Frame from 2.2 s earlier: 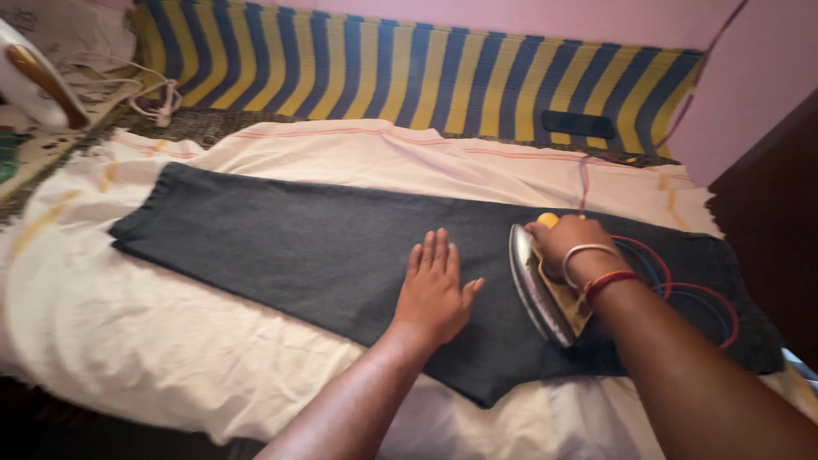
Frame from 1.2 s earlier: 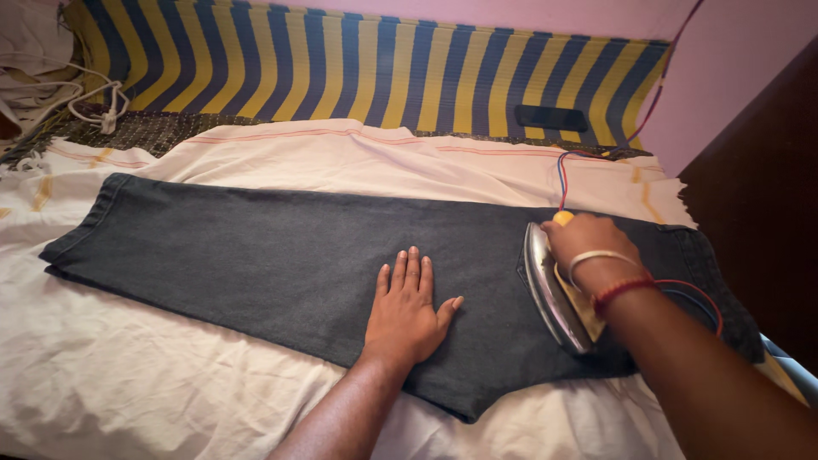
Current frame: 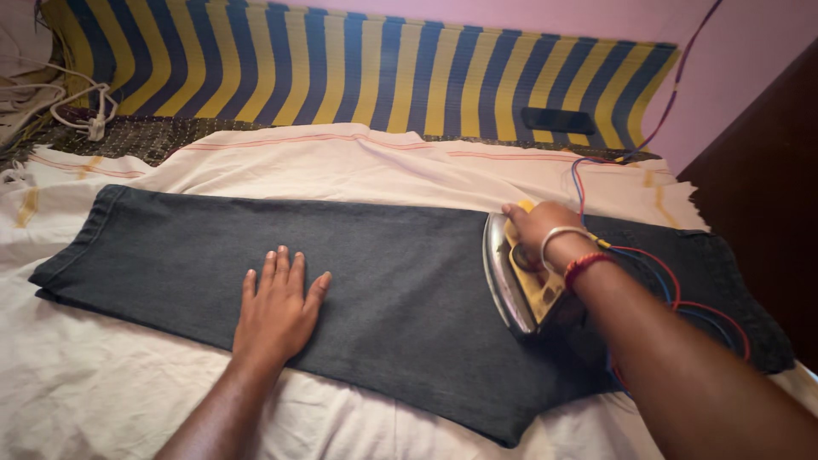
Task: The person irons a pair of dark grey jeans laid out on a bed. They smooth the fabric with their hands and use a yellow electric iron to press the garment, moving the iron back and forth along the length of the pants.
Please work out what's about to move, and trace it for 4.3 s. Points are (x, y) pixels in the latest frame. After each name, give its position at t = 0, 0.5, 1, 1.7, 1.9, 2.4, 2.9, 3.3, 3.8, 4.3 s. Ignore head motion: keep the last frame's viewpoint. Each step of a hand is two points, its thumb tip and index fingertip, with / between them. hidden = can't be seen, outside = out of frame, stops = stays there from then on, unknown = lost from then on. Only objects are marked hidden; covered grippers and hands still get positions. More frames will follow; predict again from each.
yellow electric iron: (520, 272) (507, 281) (486, 249) (462, 251) (458, 257) (452, 263) (440, 286) (431, 261) (424, 289) (404, 270)
left hand: (325, 279)/(296, 255) (327, 278)/(297, 255) (329, 275)/(298, 253) (327, 273)/(296, 252) (324, 274)/(294, 253) (333, 276)/(301, 254) (325, 275)/(294, 254) (334, 275)/(302, 252) (328, 277)/(295, 252) (266, 269)/(245, 235)
right hand: (508, 216)/(523, 220) (490, 219)/(518, 249) (477, 208)/(482, 197) (446, 194)/(457, 193) (462, 229)/(443, 197) (437, 208)/(443, 202) (430, 253)/(431, 232) (405, 208)/(418, 208) (410, 252)/(411, 231) (375, 218)/(392, 221)

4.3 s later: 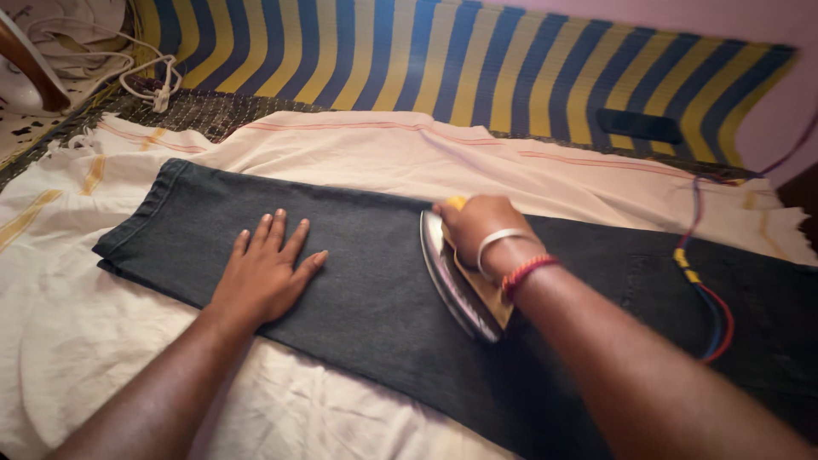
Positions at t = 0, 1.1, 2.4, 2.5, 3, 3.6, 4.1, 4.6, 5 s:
yellow electric iron: (465, 271) (438, 216) (369, 202) (365, 198) (384, 204) (486, 224) (552, 234) (459, 225) (330, 210)
left hand: (321, 256)/(301, 219) (301, 249)/(289, 235) (290, 249)/(281, 242) (289, 248)/(280, 242) (292, 251)/(282, 237) (294, 256)/(282, 241) (297, 257)/(286, 241) (289, 255)/(281, 248) (282, 259)/(274, 264)
right hand: (440, 214)/(455, 217) (405, 189)/(437, 188) (326, 164)/(368, 170) (320, 161)/(363, 168) (340, 165)/(376, 177) (453, 195)/(481, 193) (528, 199)/(550, 193) (426, 199)/(455, 194) (285, 175)/(330, 181)

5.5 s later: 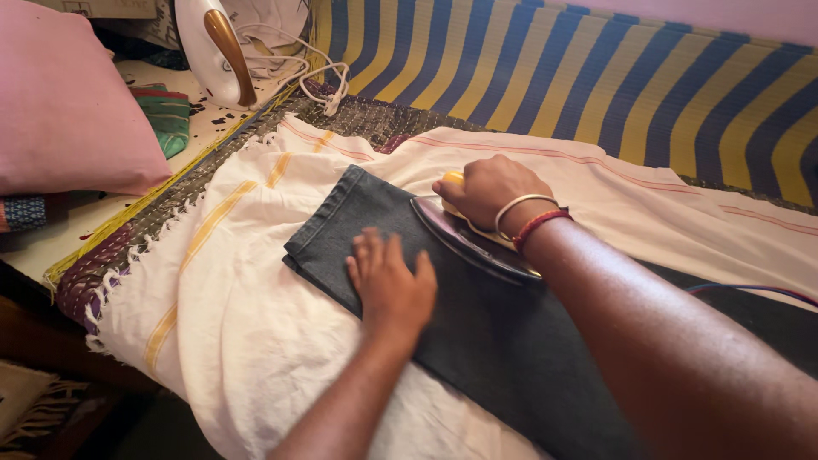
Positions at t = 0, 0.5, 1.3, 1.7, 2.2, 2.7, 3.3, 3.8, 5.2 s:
yellow electric iron: (476, 231) (431, 220) (411, 220) (419, 221) (434, 234) (467, 255) (544, 331) (558, 331) (667, 374)
left hand: (424, 252)/(394, 234) (372, 251)/(334, 216) (367, 251)/(331, 218) (368, 250)/(330, 218) (366, 251)/(329, 217) (372, 255)/(333, 220) (386, 262)/(350, 230) (485, 280)/(442, 240) (489, 283)/(448, 242)
right hand: (435, 185)/(472, 197) (389, 177)/(432, 188) (370, 168)/(410, 185) (379, 165)/(416, 178) (406, 170)/(437, 185) (442, 186)/(472, 203) (528, 247)/(549, 262) (542, 248)/(568, 271) (634, 288)/(671, 319)

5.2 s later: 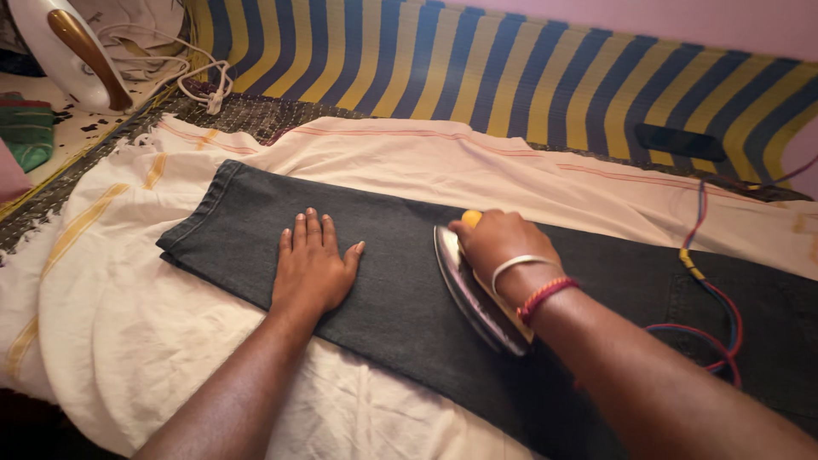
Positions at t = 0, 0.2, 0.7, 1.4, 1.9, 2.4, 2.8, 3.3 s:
yellow electric iron: (483, 287) (457, 256) (466, 261) (515, 291) (518, 262) (583, 338) (584, 262) (586, 333)
left hand: (358, 244)/(323, 215) (359, 242)/(325, 214) (360, 243)/(325, 213) (441, 258)/(407, 225) (445, 254)/(409, 220) (441, 262)/(406, 224) (442, 257)/(406, 221) (429, 251)/(394, 219)
right hand: (451, 223)/(487, 246) (427, 195)/(457, 212) (431, 201)/(459, 212) (490, 228)/(521, 244) (494, 198)/(517, 211) (560, 271)/(596, 289) (571, 197)/(596, 214) (548, 265)/(583, 289)

